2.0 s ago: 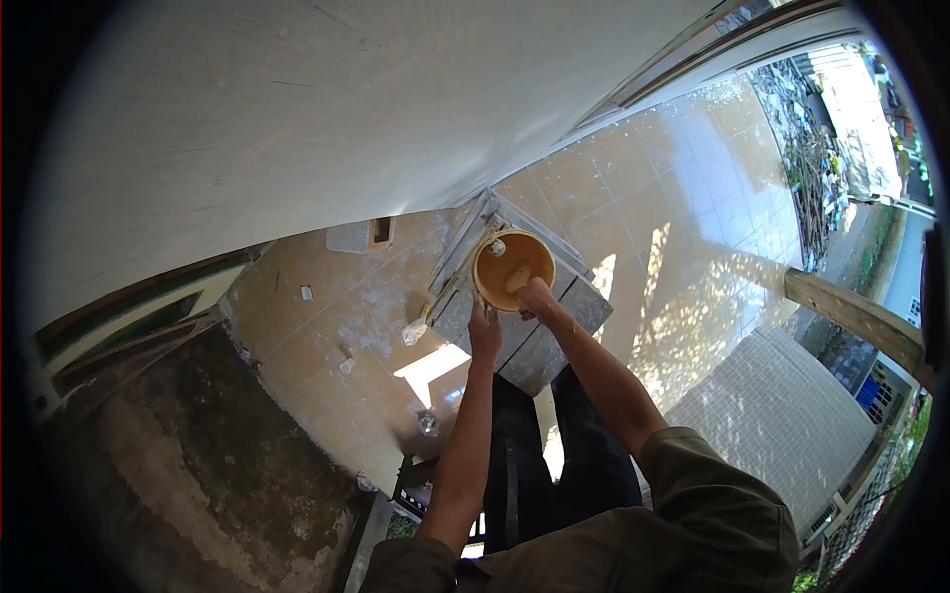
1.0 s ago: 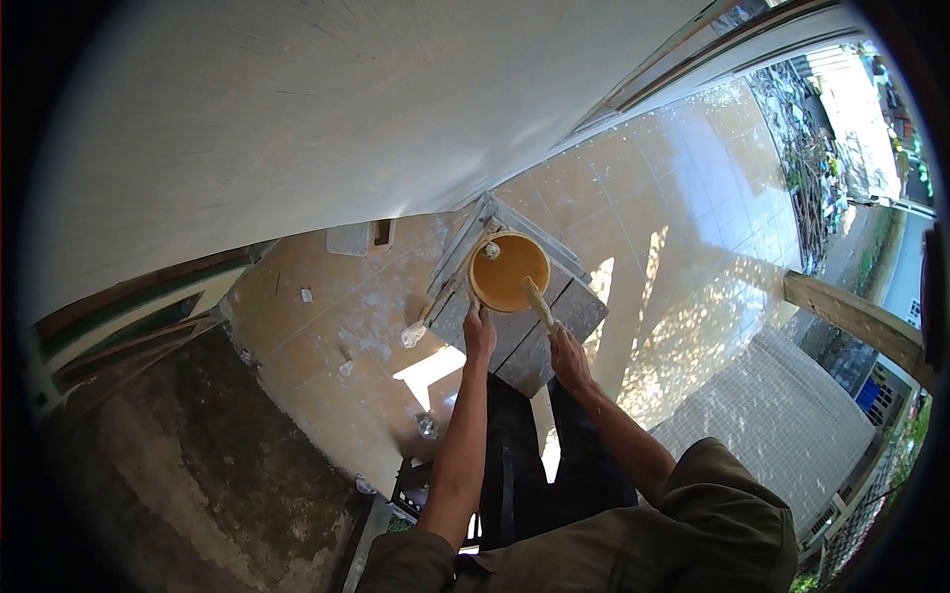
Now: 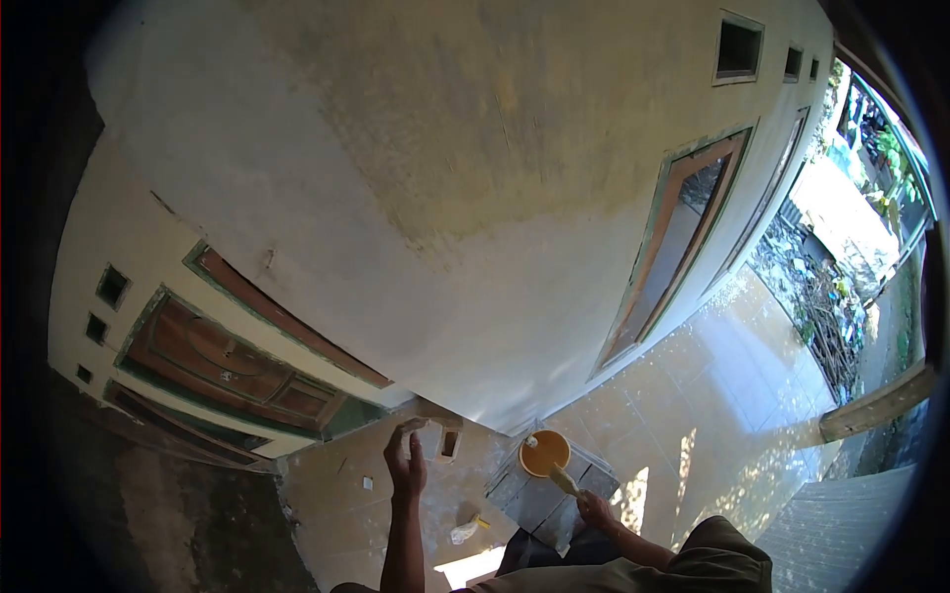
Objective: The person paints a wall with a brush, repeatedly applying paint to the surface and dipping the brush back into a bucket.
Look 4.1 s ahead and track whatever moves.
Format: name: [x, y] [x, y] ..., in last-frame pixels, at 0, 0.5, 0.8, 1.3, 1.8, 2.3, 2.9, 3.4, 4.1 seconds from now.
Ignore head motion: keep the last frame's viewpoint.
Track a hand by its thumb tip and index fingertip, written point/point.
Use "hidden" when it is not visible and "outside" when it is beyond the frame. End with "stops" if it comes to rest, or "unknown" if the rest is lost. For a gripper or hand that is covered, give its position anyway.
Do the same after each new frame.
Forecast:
wide paint brush: [564, 480] [524, 210] outside outside outside outside [482, 253] [442, 163] [406, 4]
left hand: [415, 434]/[422, 425] [303, 255]/[302, 237] [315, 249]/[314, 246] [314, 259]/[315, 264] stops
right hand: [579, 499]/[579, 491] [570, 297]/[572, 246] [466, 38]/outside outside outside outside [535, 238]/[539, 231] [515, 165]/[512, 162] [508, 3]/outside

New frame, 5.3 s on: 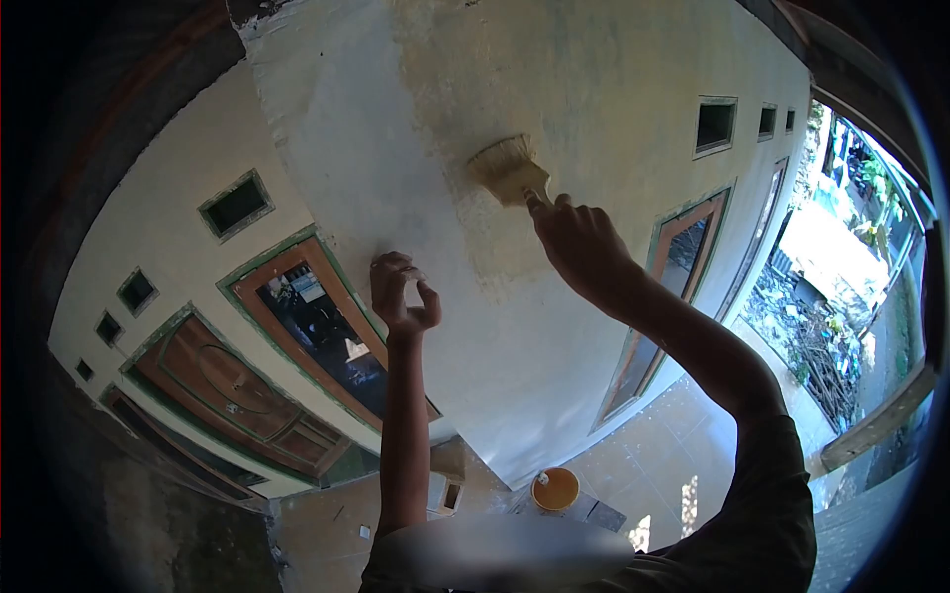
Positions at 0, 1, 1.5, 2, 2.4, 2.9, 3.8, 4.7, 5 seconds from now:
wide paint brush: [512, 173] [497, 16] [535, 181] [523, 193] [529, 59] [502, 100] [536, 282] [516, 114] [533, 216]
left hand: [417, 279]/[419, 276] [418, 267]/[416, 266] [418, 269]/[416, 268] [416, 267]/[418, 267] [416, 268]/[416, 264] [410, 270]/[404, 274] stops
right hand: [552, 223]/[545, 200] [562, 60]/[552, 44] [568, 232]/[557, 201] [566, 194]/[552, 179] [576, 94]/[569, 73] [542, 139]/[537, 135] [568, 273]/[560, 266] [550, 162]/[539, 145] [566, 241]/[557, 226]

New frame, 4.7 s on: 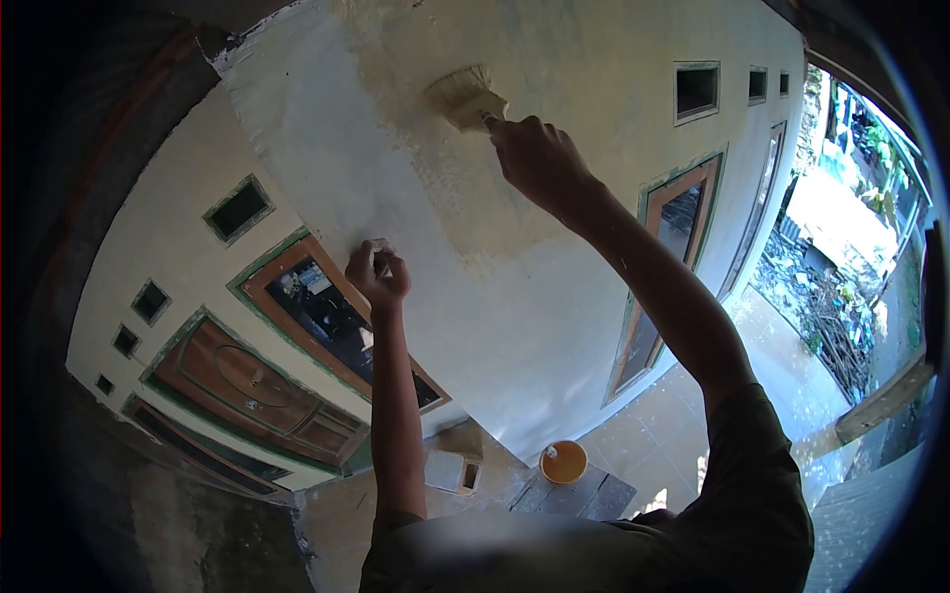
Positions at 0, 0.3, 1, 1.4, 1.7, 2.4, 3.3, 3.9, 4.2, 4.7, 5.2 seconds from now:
wide paint brush: [471, 101] [500, 194] [452, 19] [498, 143] [536, 273] [477, 20] [471, 133] [496, 154] [542, 281] [439, 8] [504, 201]
right hand: [507, 142]/[496, 127] [534, 215]/[525, 202] [508, 44]/[507, 31] [533, 189]/[519, 160] [563, 283]/[556, 271] [515, 64]/[512, 47] [516, 124]/[503, 111] [536, 200]/[523, 172] [570, 278]/[558, 270] [491, 47]/[484, 35] [544, 237]/[528, 218]

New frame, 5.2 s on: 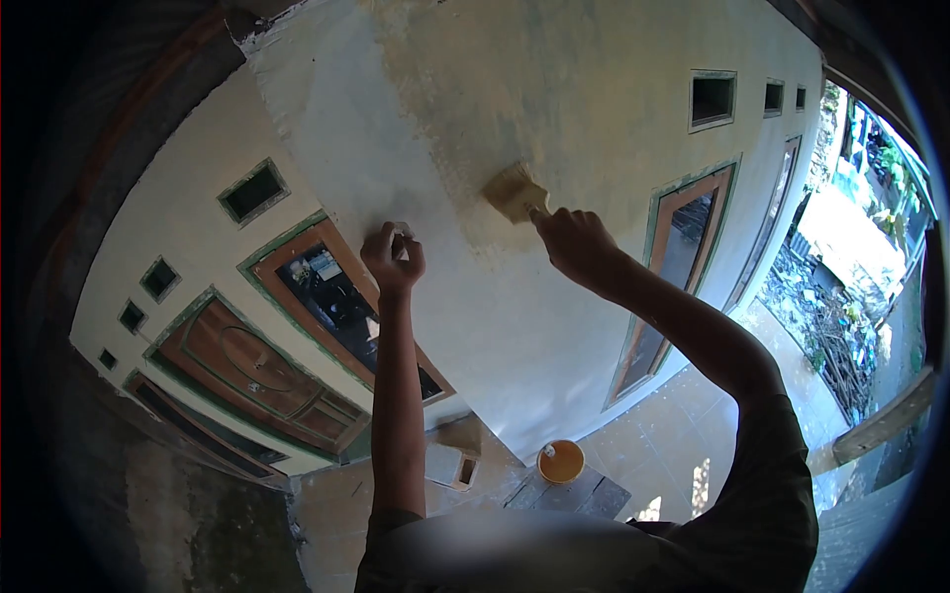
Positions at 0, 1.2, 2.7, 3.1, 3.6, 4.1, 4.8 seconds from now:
wide paint brush: [518, 196] [472, 88] [503, 90] [562, 285] [500, 74] [502, 44] [505, 181]
right hand: [555, 233]/[540, 213] [515, 134]/[500, 109] [537, 137]/[529, 110] [588, 282]/[580, 270] [539, 72]/[531, 57] [537, 87]/[528, 63] [544, 171]/[525, 163]

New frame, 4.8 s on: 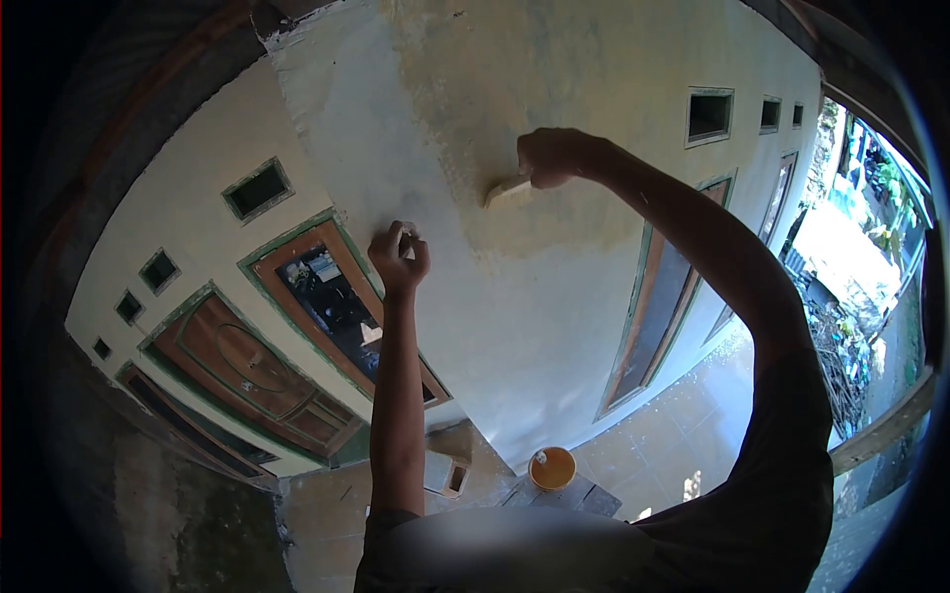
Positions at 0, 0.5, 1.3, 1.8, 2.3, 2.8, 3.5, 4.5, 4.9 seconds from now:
wide paint brush: [509, 188] [483, 9] [543, 287] [498, 92] [495, 23] [505, 167] [499, 178] [537, 287] [538, 287]
right hand: [546, 179]/[528, 172] [519, 33]/[519, 16] [569, 280]/[561, 271] [529, 81]/[526, 70] [527, 57]/[525, 41] [537, 220]/[525, 192] [535, 173]/[525, 164] [563, 321]/[558, 309] [562, 294]/[560, 286]

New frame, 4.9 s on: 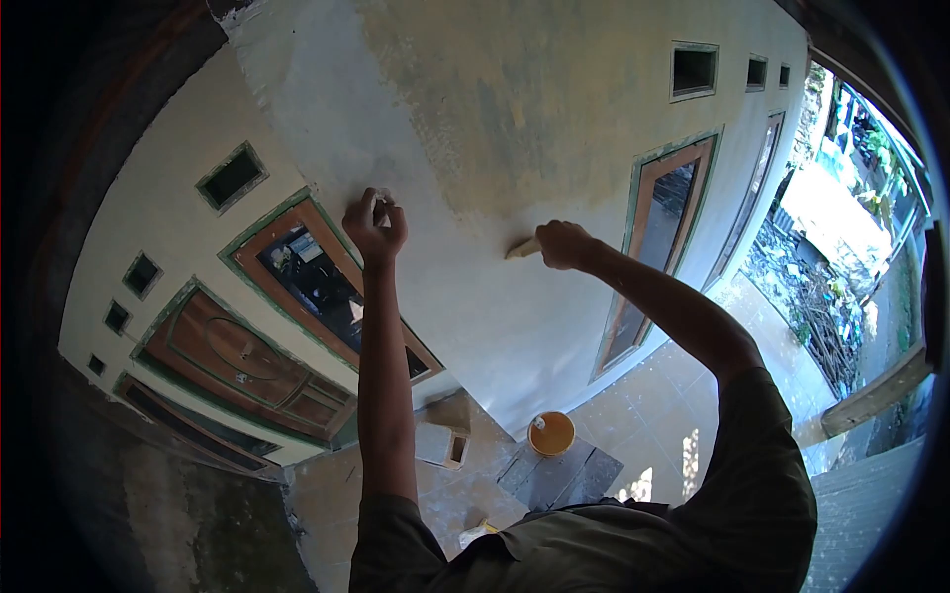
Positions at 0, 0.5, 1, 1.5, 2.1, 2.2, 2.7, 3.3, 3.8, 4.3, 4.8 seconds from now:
wide paint brush: [524, 248] [532, 271] [539, 292] [578, 439] [563, 435] stops
left hand: [388, 203]/[390, 203] [386, 201]/[389, 203] [388, 207]/[390, 207] [488, 385]/[483, 379] [544, 469]/[533, 459] stops
right hand: [549, 253]/[546, 245] [512, 45]/[504, 30] [568, 316]/[560, 302] [587, 448]/[594, 448] [570, 446]/[576, 441] [569, 443]/[575, 437] [561, 441]/[566, 437] [559, 445]/[564, 441] [556, 446]/[562, 441] [556, 446]/[562, 441] [565, 448]/[568, 443]

